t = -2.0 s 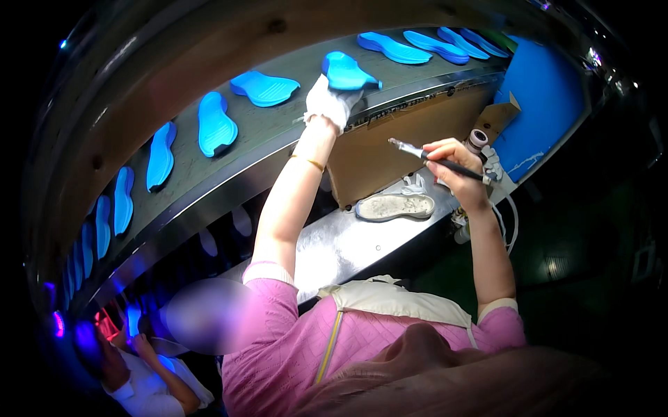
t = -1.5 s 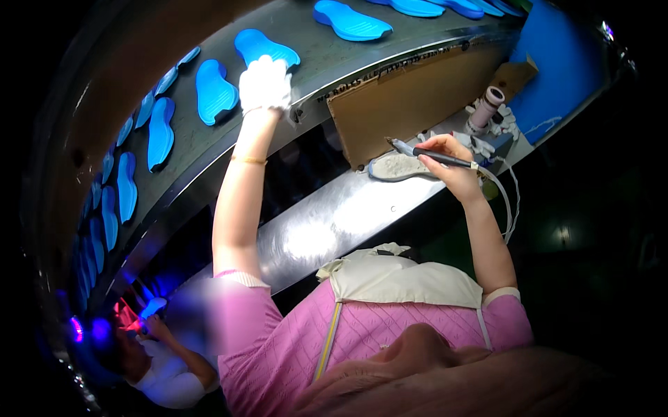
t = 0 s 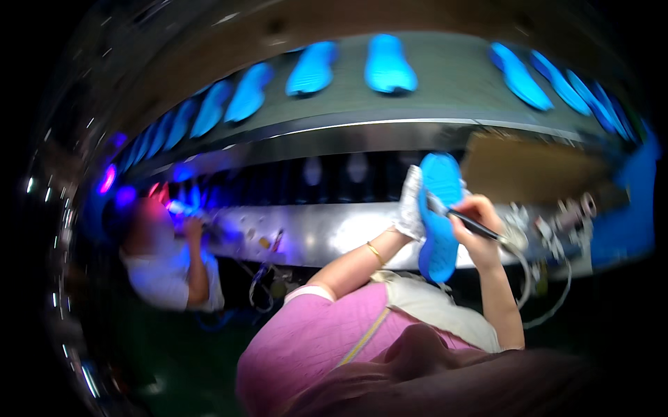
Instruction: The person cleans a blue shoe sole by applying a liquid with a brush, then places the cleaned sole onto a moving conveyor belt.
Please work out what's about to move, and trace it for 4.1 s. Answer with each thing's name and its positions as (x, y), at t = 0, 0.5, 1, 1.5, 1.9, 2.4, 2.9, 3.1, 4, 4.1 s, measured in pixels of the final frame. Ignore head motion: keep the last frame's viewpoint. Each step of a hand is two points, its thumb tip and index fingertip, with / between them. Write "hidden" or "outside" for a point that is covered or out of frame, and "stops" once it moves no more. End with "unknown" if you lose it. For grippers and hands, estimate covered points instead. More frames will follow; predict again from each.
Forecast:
black-handled brush with feed tube: (464, 219) (462, 224) (446, 224) (456, 239) (479, 238) (490, 246) (500, 239) (492, 242) (527, 226) (532, 222)
blue shoe sole: (440, 217) (419, 228) (404, 177) (416, 160) (464, 162) (462, 153) (491, 187) (485, 191) (474, 158) (451, 197)
left hand: (415, 166)/(454, 171) (399, 202)/(441, 213) (364, 172)/(431, 164) (365, 162)/(438, 141) (418, 158)/(482, 159) (413, 140)/(483, 143) (490, 157)/(492, 178) (497, 165)/(491, 182) (441, 133)/(480, 148) (447, 162)/(480, 185)
right hand: (456, 215)/(463, 205) (454, 227)/(457, 221) (440, 226)/(442, 220) (451, 240)/(455, 233) (471, 246)/(471, 242) (472, 248)/(475, 243) (482, 245)/(483, 242) (481, 245)/(482, 245) (520, 233)/(524, 227) (530, 219)/(537, 211)

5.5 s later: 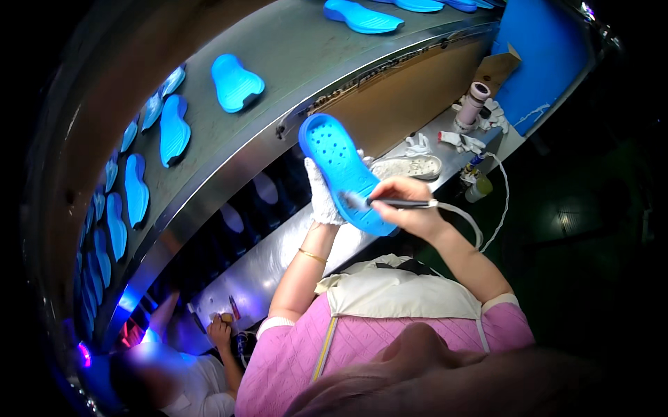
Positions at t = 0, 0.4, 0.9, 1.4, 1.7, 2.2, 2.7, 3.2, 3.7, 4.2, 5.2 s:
black-handled brush with feed tube: (388, 202) (396, 185) (389, 189) (380, 203) (382, 206) (379, 198) (407, 178) (397, 173) (425, 107) (422, 173) hidden
blue shoe sole: (345, 175) (340, 172) (334, 138) (330, 129) (336, 128) (375, 144) (380, 161) (365, 139) (369, 154) (356, 136) (220, 50)
left hand: (305, 160)/(348, 147) (292, 163)/(345, 142) (295, 164)/(345, 134) (288, 154)/(342, 126) (292, 140)/(351, 124) (339, 125)/(366, 137) (357, 133)/(373, 147) (327, 142)/(372, 134) (331, 150)/(378, 146) (324, 135)/(357, 132) (301, 63)/(278, 34)
right hand: (374, 206)/(374, 196) (386, 191)/(385, 182) (376, 199)/(377, 190) (376, 208)/(374, 203) (377, 215)/(375, 210) (375, 208)/(374, 205) (402, 193)/(399, 188) (382, 180)/(385, 177) (414, 106)/(412, 102) (415, 174)/(411, 176) (627, 83)/(626, 75)

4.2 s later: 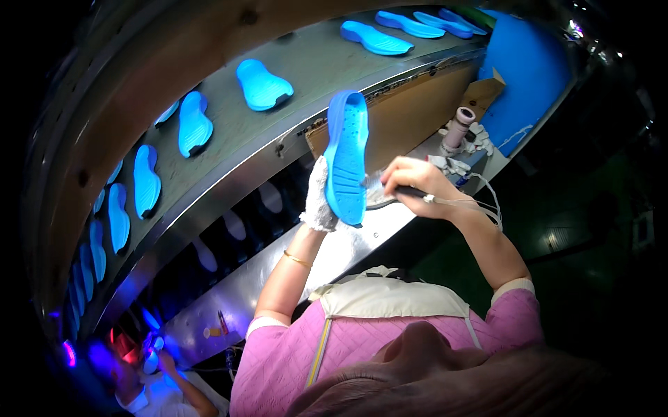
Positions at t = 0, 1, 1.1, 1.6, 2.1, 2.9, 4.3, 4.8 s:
black-handled brush with feed tube: (403, 191) hidden hidden (350, 190) (403, 179) (341, 224) (340, 244) (324, 263)
blue shoe sole: (347, 157) (214, 86) (144, 168) stops
blue shoe sole: (376, 39) (376, 39) (376, 39) (208, 117) (144, 187) (311, 260) (292, 232) (245, 213)
left hand: (319, 156)/(347, 155) (303, 91)/(284, 63) (264, 117)/(253, 97) (213, 148)/(206, 137) (143, 200)/(140, 184) (253, 224)/(302, 206) (258, 232)/(307, 216) (216, 232)/(267, 182)
right hand: (397, 192)/(393, 193) (604, 99)/(605, 91) (594, 105)/(592, 94) (344, 186)/(354, 145) (402, 176)/(411, 161) (334, 223)/(340, 210) (329, 255)/(328, 247) (312, 270)/(311, 263)

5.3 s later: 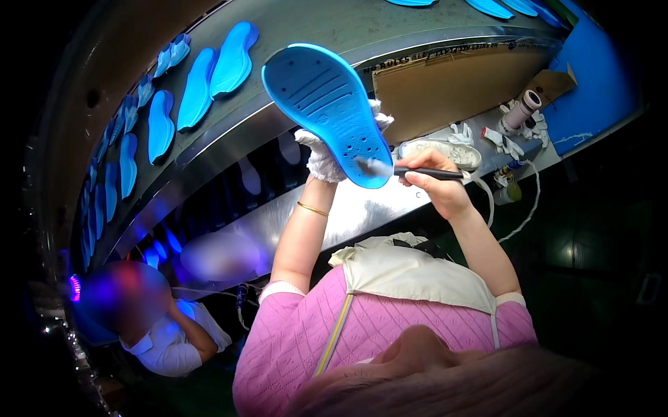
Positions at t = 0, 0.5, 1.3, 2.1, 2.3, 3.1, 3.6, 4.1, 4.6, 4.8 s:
black-handled brush with feed tube: (412, 171) (411, 166) (432, 165) (445, 154) (426, 157) (409, 193) (421, 184) (413, 190) (402, 208) (410, 213)
blue shoe sole: (330, 113) (389, 115) (381, 133) (384, 169) (401, 177) (370, 154) (382, 134) (359, 116) (368, 110) (380, 121)
left hand: (285, 139)/(364, 94) (370, 101)/(394, 106) (376, 102)/(388, 114) (357, 139)/(392, 137) (362, 138)/(400, 140) (326, 126)/(377, 119) (332, 139)/(390, 119) (312, 135)/(374, 108) (315, 115)/(383, 108) (330, 111)/(390, 117)
right hand: (407, 180)/(408, 171) (406, 182)/(405, 179) (423, 176)/(424, 172) (437, 151)/(442, 142) (417, 158)/(424, 149) (402, 197)/(404, 190) (409, 185)/(414, 178) (397, 197)/(397, 192) (393, 218)/(395, 212) (399, 222)/(400, 214)

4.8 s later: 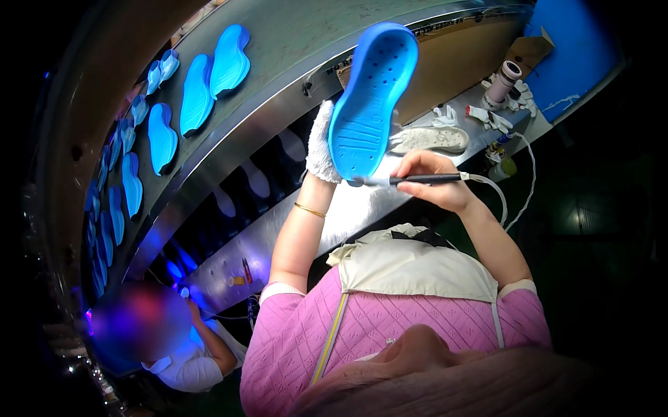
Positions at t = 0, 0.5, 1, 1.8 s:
black-handled brush with feed tube: (409, 179) (405, 165) (426, 152) (420, 119)
blue shoe sole: (369, 103) (397, 132) (392, 119) (378, 129)
left hand: (324, 100)/(378, 100) (373, 105)/(389, 121) (353, 100)/(387, 112) (337, 130)/(387, 125)
right hand: (400, 190)/(400, 182) (399, 179)/(396, 174) (415, 165)/(415, 157) (410, 128)/(407, 119)

